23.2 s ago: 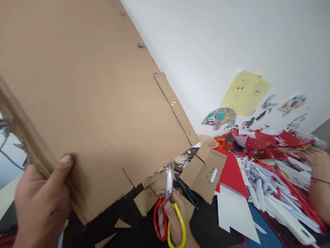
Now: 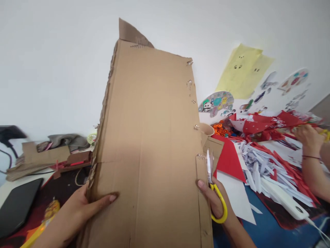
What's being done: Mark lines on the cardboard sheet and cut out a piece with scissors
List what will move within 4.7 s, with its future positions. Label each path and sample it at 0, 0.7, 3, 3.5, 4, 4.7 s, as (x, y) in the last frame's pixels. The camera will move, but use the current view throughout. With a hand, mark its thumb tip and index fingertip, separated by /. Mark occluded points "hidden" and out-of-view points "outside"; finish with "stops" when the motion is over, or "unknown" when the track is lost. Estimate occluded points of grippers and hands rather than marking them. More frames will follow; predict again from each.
large brown cardboard sheet: (150, 148) (154, 143) (98, 105) (101, 105) (81, 93) (47, 86)
red and yellow scissors: (213, 187) (213, 187) (171, 216) (171, 214) (165, 210) (154, 220)
left hand: (114, 193)/(111, 183) (127, 189)/(118, 181) (110, 189)/(107, 168) unknown
right hand: (198, 179)/(193, 180) (198, 178)/(195, 179) (160, 201)/(158, 211) (159, 198)/(153, 194) (163, 204)/(151, 206) (137, 236)/(134, 231)

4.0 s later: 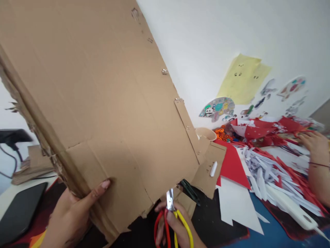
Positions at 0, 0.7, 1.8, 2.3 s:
large brown cardboard sheet: (95, 100) (67, 93) hidden (76, 101)
red and yellow scissors: (171, 216) (160, 227) (152, 234) (152, 233)
left hand: (112, 178)/(105, 165) (100, 175)/(94, 169) unknown
right hand: (169, 210)/(156, 212) (145, 242)/(139, 238) outside/(137, 244) outside/(136, 244)

